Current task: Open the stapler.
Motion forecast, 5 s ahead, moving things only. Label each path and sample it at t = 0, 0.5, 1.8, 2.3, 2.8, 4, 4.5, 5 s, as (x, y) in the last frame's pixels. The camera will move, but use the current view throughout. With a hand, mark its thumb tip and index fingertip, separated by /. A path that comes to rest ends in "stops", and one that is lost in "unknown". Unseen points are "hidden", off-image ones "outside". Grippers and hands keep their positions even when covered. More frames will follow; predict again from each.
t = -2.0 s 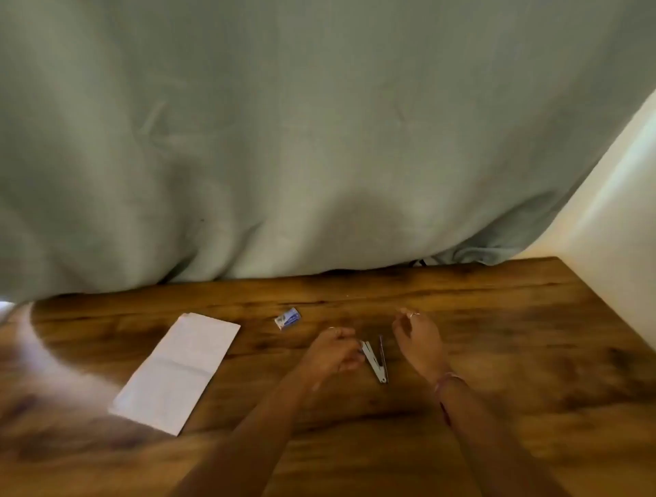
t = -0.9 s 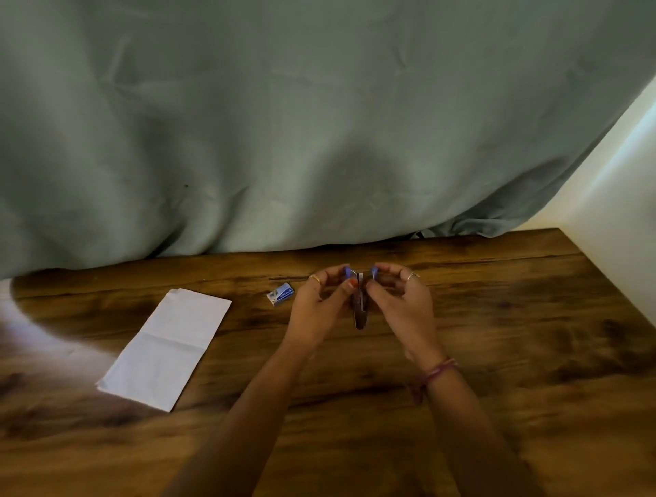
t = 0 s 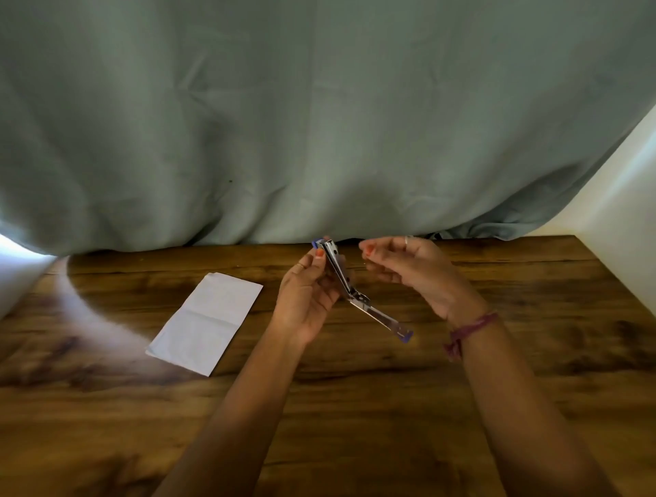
metal stapler with blue tips: (355, 295) (357, 313) (333, 261) (341, 264) (372, 284) (355, 300) (355, 309) (350, 313)
left hand: (324, 258)/(331, 249) (332, 274)/(342, 266) (289, 245)/(296, 231) (307, 265)/(301, 247) (341, 310)/(347, 281) (345, 262)/(363, 265) (344, 271)/(359, 271) (337, 276)/(352, 276)
right hand: (371, 252)/(361, 247) (328, 266)/(331, 260) (384, 252)/(379, 241) (366, 267)/(367, 256) (372, 269)/(357, 257) (348, 243)/(340, 258) (348, 268)/(337, 271) (345, 285)/(332, 282)

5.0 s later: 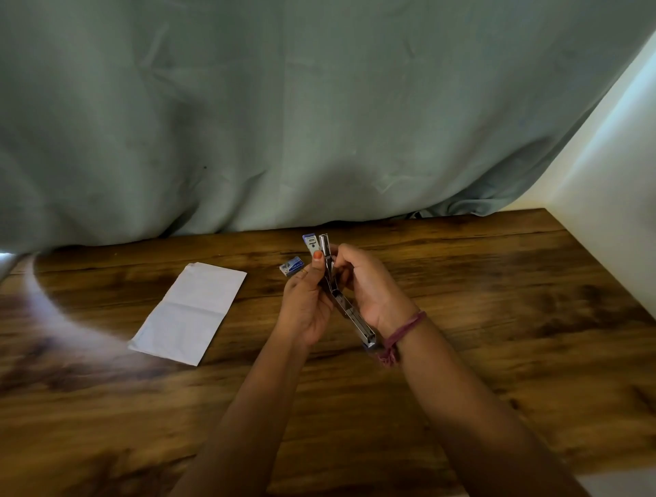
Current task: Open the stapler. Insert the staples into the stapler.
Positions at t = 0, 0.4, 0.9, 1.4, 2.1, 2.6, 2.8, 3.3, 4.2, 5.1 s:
metal stapler with blue tips: (336, 291) (330, 281) (336, 287) (336, 307) (365, 315) (354, 317) (339, 311) (287, 311) (328, 352) (340, 355)
left hand: (322, 256)/(336, 256) (312, 249)/(327, 244) (323, 252)/(340, 248) (328, 271)/(343, 277) (356, 324)/(365, 297) (343, 323)/(352, 294) (336, 321)/(336, 295) (287, 298)/(294, 296) (327, 348)/(336, 333) (339, 348)/(349, 337)
right hand: (331, 265)/(317, 263) (334, 274)/(323, 243) (350, 257)/(335, 249) (339, 299)/(333, 278) (360, 320)/(348, 315) (369, 322)/(361, 323) (379, 320)/(370, 316) (377, 339)/(371, 326) (339, 358)/(344, 313) (349, 338)/(356, 311)

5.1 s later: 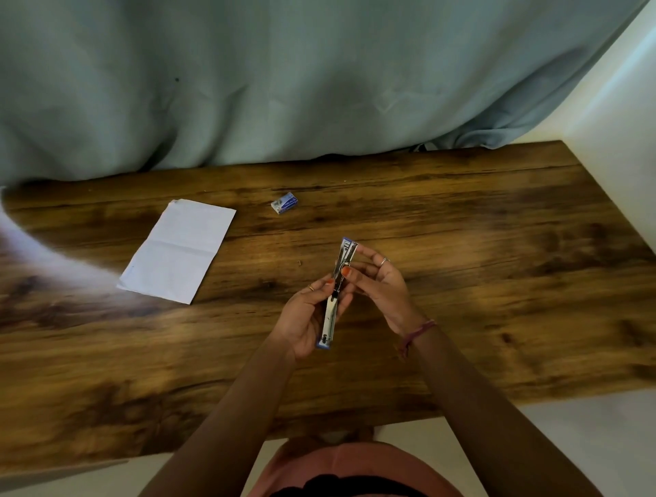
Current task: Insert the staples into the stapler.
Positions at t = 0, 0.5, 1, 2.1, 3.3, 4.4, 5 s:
metal stapler with blue tips: (335, 293) (335, 287) (337, 287) (348, 245) (361, 239) stops
blue staple box sleeve: (284, 203) (284, 203) (284, 203) (284, 203) (284, 203) (300, 201) (318, 226)
left hand: (334, 286)/(345, 275) (332, 279)/(342, 271) (333, 277)/(341, 272) (341, 242)/(349, 236) (275, 221)/(280, 211) (298, 212)/(295, 193) (316, 245)/(308, 218)
right hand: (345, 276)/(352, 248) (344, 265)/(350, 243) (345, 264)/(344, 252) (350, 255)/(353, 238) (372, 252)/(377, 224) (359, 197)/(353, 190) (335, 225)/(334, 220)

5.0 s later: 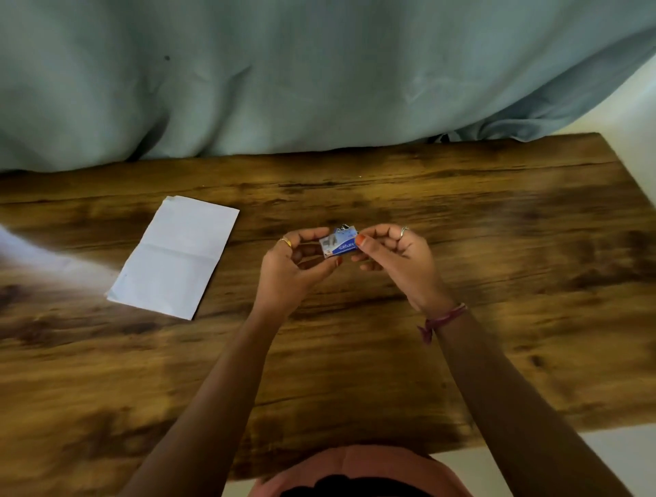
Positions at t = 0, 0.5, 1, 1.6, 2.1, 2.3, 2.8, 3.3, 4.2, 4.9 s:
blue staple box sleeve: (339, 242) (349, 253) (353, 256) (346, 284) (339, 289) stops
white staple box inner tray: hidden (326, 261) (331, 267) (305, 297) (300, 298) stops
left hand: (336, 263)/(327, 232) (347, 272)/(334, 243) (340, 283)/(330, 256) (304, 310)/(296, 287) (299, 313)/(290, 290) (296, 317)/(286, 293) (293, 315)/(286, 289) stops
right hand: (359, 242)/(357, 235) (354, 264)/(352, 251) (361, 264)/(357, 255) (356, 283)/(359, 279) (332, 271)/(333, 261) (314, 273)/(312, 262) (309, 270)/(311, 266) (302, 296)/(299, 286) (285, 298)/(289, 296) (311, 285)/(312, 281)

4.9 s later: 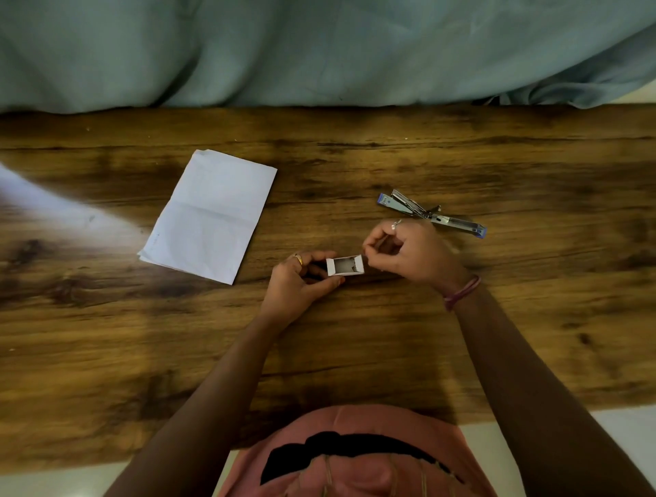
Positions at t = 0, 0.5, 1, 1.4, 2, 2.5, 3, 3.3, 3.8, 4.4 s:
blue staple box sleeve: (387, 258) (387, 258) (387, 258) (384, 252) (382, 255) (372, 264) (371, 259) (363, 258) (352, 254) (349, 247)
short strip of staples: (363, 255) (412, 279) stops
left hand: (339, 281)/(334, 252) (344, 283)/(339, 255) (343, 282)/(338, 255) (343, 274)/(333, 249) (345, 273)/(336, 248) (349, 280)/(349, 253) (342, 260)/(347, 247) (334, 256)/(332, 250) (333, 252)/(334, 247) (329, 248)/(332, 245)
right hand: (365, 253)/(365, 248) (415, 281)/(415, 279) (409, 262)/(397, 236) (391, 266)/(386, 241) (391, 268)/(384, 243) (382, 272)/(372, 248) (379, 271)/(373, 245) (371, 269)/(367, 243) (362, 268)/(360, 242) (356, 258)/(355, 235)

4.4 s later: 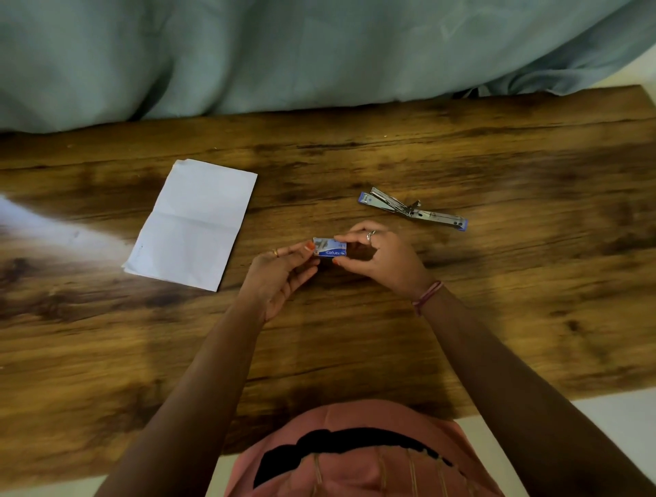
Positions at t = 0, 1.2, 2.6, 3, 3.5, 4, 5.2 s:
metal stapler with blue tips: (412, 211) (412, 211) (412, 203) (410, 208) (428, 203) (424, 206) (420, 199)
blue staple box sleeve: (330, 247) (304, 184) stops
short strip of staples: (398, 277) (398, 277) hidden hidden (433, 180) (413, 202) (406, 205)
left hand: (309, 250)/(313, 247) (315, 197)/(291, 161) (364, 200)/(373, 195) (364, 198)/(377, 198) (376, 214)/(388, 215) (375, 225)/(394, 220) (369, 223)/(389, 214)
right hand: (337, 258)/(336, 235) (406, 255)/(400, 241) (470, 205)/(467, 191) (421, 199)/(417, 190) (434, 183)/(427, 172) (414, 201)/(402, 193) (424, 199)/(406, 177)

